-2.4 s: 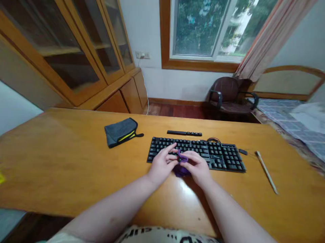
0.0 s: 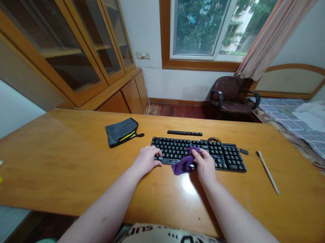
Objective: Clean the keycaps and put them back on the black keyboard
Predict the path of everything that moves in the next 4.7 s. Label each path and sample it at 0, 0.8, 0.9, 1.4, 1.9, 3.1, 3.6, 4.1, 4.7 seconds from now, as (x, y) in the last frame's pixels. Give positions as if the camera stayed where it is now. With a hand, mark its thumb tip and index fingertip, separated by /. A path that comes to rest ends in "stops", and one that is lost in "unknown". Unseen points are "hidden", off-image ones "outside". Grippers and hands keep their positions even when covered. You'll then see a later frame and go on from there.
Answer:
left hand: (162, 166)/(161, 157) (161, 161)/(162, 159) (161, 160)/(161, 160) (160, 159)/(162, 158) (160, 159)/(159, 162) (160, 161)/(161, 159) (160, 160)/(162, 158) (161, 158)/(162, 157) (161, 161)/(162, 160)

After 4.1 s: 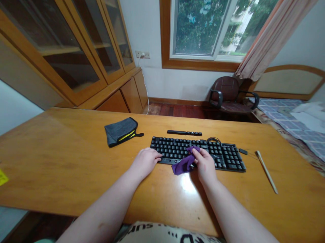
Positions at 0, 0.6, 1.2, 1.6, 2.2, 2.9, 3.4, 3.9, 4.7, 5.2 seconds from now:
purple cleaning cloth: (185, 163) (185, 163) (185, 163) (184, 164) (185, 163) (186, 158) (183, 171) (189, 170) (187, 156) (189, 164)
long black spacebar keycap: (177, 132) (177, 132) (177, 132) (177, 132) (178, 132) (194, 147) (195, 154) (197, 156) (188, 148) (191, 154)
left hand: (161, 158)/(162, 156) (160, 161)/(161, 160) (159, 160)/(160, 164) (167, 150)/(163, 151) (170, 136)/(171, 132) (183, 151)/(182, 144) (185, 161)/(183, 157) (186, 163)/(184, 158) (178, 156)/(175, 149) (181, 162)/(179, 155)
right hand: (193, 150)/(192, 148) (193, 150)/(191, 148) (193, 150)/(191, 148) (193, 150)/(191, 148) (193, 149)/(191, 148) (195, 150)/(194, 144) (184, 162)/(183, 155) (189, 161)/(190, 156) (192, 154)/(189, 152) (193, 156)/(193, 152)

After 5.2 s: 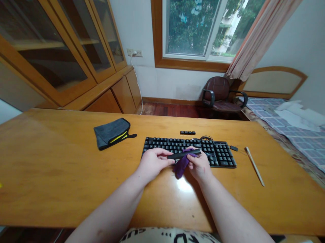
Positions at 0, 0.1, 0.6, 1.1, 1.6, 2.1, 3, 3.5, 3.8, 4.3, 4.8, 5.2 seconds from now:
purple cleaning cloth: (182, 164) (182, 165) (184, 157) (182, 150) (177, 165) (181, 162) (176, 174) (179, 171) (180, 170) (183, 175) (185, 176) (186, 176)
long black spacebar keycap: (184, 154) (183, 154) (179, 152) (179, 154) (176, 154) (173, 153) (168, 152) (170, 147) (170, 143) (171, 154) (172, 157) (170, 159)
left hand: (174, 162)/(173, 155) (173, 161)/(172, 154) (170, 158)/(168, 152) (172, 159)/(173, 152) (173, 158)/(171, 151) (171, 155)/(168, 151) (164, 150)/(155, 150) (161, 147)/(157, 141) (164, 148)/(158, 144) (161, 156)/(159, 150) (162, 158)/(164, 159) (160, 158)/(163, 155)
right hand: (186, 155)/(186, 152) (187, 154)/(187, 151) (189, 149)/(188, 147) (179, 162)/(174, 151) (183, 157)/(177, 148) (188, 155)/(182, 147) (177, 156)/(172, 154) (183, 155)/(183, 142) (187, 155)/(182, 147) (180, 159)/(178, 151) (183, 153)/(179, 156) (179, 161)/(176, 158)

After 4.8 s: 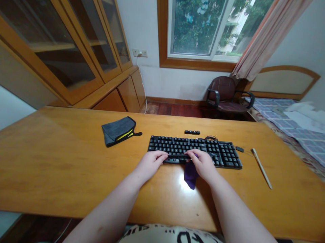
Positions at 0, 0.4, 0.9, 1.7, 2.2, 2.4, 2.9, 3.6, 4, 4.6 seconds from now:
purple cleaning cloth: (190, 174) (191, 175) (190, 177) (190, 178) (190, 179) (189, 178) (196, 167) (207, 149) (203, 147) (204, 147)
left hand: (167, 156)/(170, 157) (166, 156)/(168, 153) (165, 158)/(167, 154) (165, 158)/(165, 157) (165, 160)/(166, 161) (166, 162)/(167, 162) (172, 170)/(171, 169) (174, 143)/(174, 140) (186, 133)/(188, 128) (190, 137)/(190, 133)
right hand: (189, 151)/(184, 155) (184, 160)/(181, 156) (183, 160)/(180, 157) (183, 159)/(180, 157) (183, 162)/(181, 161) (183, 161)/(182, 162) (183, 166)/(180, 162) (216, 145)/(212, 137) (208, 144)/(208, 140) (206, 143)/(207, 140)

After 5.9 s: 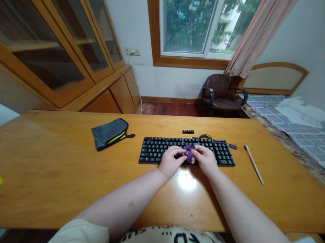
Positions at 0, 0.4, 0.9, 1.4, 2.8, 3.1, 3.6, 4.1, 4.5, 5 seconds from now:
purple cleaning cloth: (189, 153) (189, 154) (187, 154) (189, 151) (197, 154) (215, 152) (213, 150) stops
small black keycap: (186, 154) (186, 153) (185, 153) (186, 153) (186, 153) (187, 157) (184, 160) stops
left hand: (186, 156)/(187, 153) (184, 153)/(187, 145) (183, 153)/(184, 151) (183, 153)/(187, 152) (185, 154)/(188, 150) (184, 160)/(187, 156) (183, 162)/(185, 160) stops
right hand: (191, 150)/(189, 152) (190, 152)/(189, 149) (187, 155)/(186, 148) (192, 148)/(189, 149) (206, 143)/(206, 143) (228, 143)/(228, 143) (218, 143)/(217, 143) (215, 142)/(215, 142) stops

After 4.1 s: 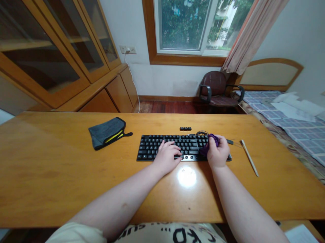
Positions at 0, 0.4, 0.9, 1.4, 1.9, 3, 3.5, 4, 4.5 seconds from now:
purple cleaning cloth: (208, 145) (207, 145) (207, 145) (207, 145) (207, 146) hidden (190, 157) stops
right hand: (211, 137)/(211, 138) (210, 138)/(210, 138) (210, 138)/(209, 138) (209, 138)/(209, 138) (210, 138)/(209, 138) (184, 158)/(182, 157) (184, 159)/(185, 160) (185, 159)/(183, 161) (185, 157)/(182, 156)

